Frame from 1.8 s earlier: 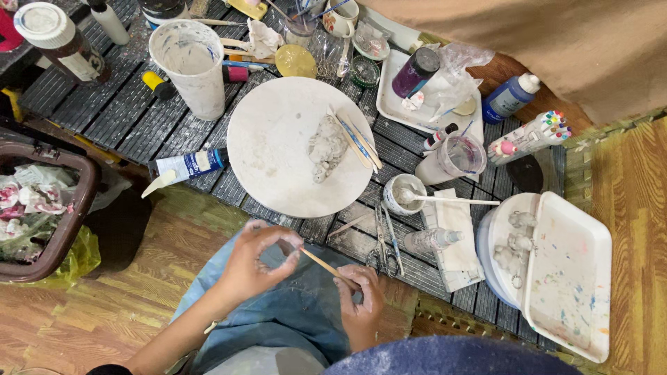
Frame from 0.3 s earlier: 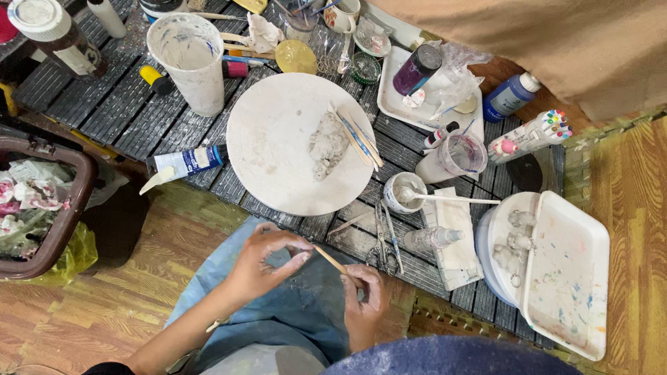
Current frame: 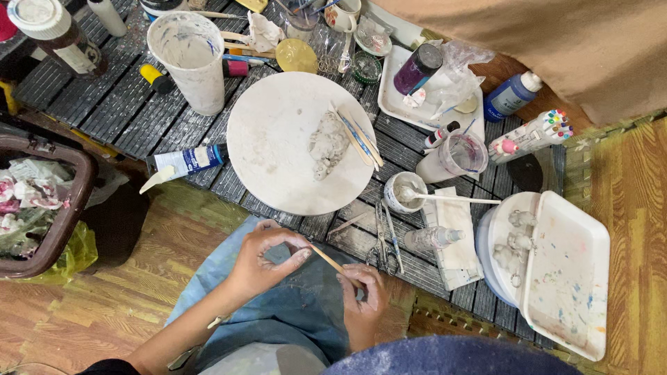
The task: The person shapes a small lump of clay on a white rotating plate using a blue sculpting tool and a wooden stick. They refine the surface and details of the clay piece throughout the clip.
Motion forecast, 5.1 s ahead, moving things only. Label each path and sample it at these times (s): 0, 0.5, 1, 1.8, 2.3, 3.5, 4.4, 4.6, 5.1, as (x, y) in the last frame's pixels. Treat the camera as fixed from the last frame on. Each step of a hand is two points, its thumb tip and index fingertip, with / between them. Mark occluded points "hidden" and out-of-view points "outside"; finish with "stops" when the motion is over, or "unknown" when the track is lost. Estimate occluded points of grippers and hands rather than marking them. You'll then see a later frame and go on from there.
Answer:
wooden sculpting tool with pink tip: (337, 266) (330, 267) (340, 261) (360, 267) (358, 276) (347, 287) (340, 286) (344, 286) (350, 288)
left hand: (306, 255)/(305, 248) (301, 251)/(298, 249) (279, 242)/(281, 252) (323, 278)/(325, 265) (318, 270)/(323, 258) (311, 267)/(310, 260) (309, 257)/(311, 248) (307, 246)/(306, 238) (315, 265)/(318, 255)
right hand: (340, 276)/(348, 274) (339, 283)/(334, 287) (352, 271)/(351, 275) (357, 271)/(364, 261) (351, 279)/(359, 271) (337, 284)/(347, 296) (332, 286)/(334, 296) (334, 286)/(336, 293) (344, 288)/(343, 285)

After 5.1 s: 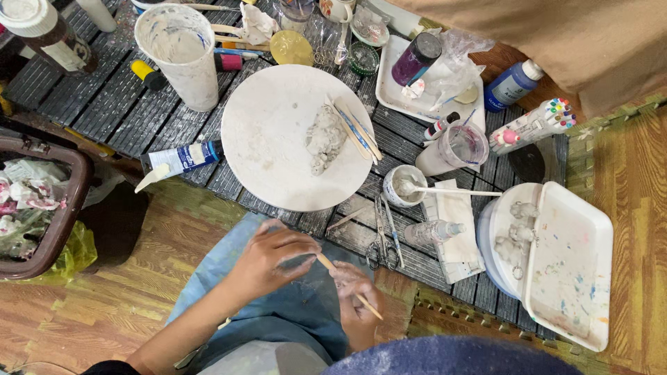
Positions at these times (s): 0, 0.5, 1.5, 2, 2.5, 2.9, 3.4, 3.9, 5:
wooden sculpting tool with pink tip: (348, 285) (351, 285) (358, 285) (354, 288) (360, 284) (356, 290) (364, 284) (357, 289) (356, 283)
left hand: (313, 262)/(315, 252) (315, 266)/(314, 255) (318, 272)/(321, 262) (313, 272)/(317, 262) (321, 274)/(327, 257) (315, 277)/(320, 265) (319, 269)/(322, 259) (321, 262)/(325, 254) (319, 270)/(321, 261)
right hand: (343, 284)/(342, 282) (343, 278)/(338, 277) (347, 279)/(345, 277) (341, 281)/(341, 284) (354, 280)/(352, 281) (343, 284)/(343, 285) (359, 280)/(358, 279) (349, 279)/(348, 280) (352, 278)/(353, 276)

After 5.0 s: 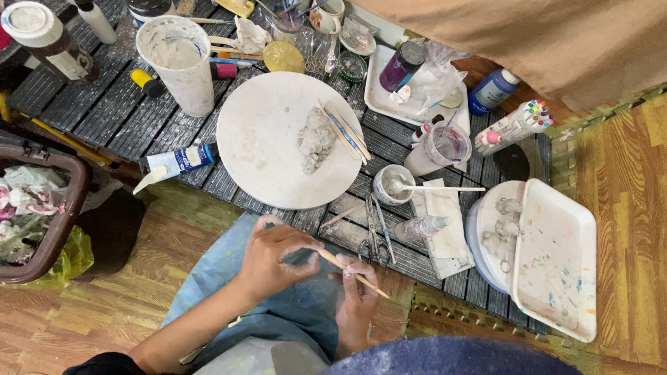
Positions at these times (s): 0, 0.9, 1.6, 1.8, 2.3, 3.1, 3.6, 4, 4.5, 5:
wooden sculpting tool with pink tip: (351, 272) (350, 265) (348, 275) (354, 271) (366, 258) (360, 244) (359, 252) (356, 253) (355, 249) (356, 255)
left hand: (316, 258)/(317, 249) (316, 259)/(321, 241) (316, 253)/(318, 247) (319, 252)/(321, 247) (317, 245)/(320, 228) (316, 244)/(317, 236) (313, 246)/(320, 237) (312, 244)/(316, 235) (314, 248)/(314, 231) (320, 247)/(321, 234)
right hand: (348, 270)/(349, 268) (356, 266)/(355, 258) (346, 274)/(345, 270) (355, 271)/(355, 265) (370, 255)/(364, 249) (360, 240)/(357, 239) (356, 247)/(356, 248) (354, 244)/(353, 251) (358, 249)/(364, 242) (351, 254)/(361, 247)

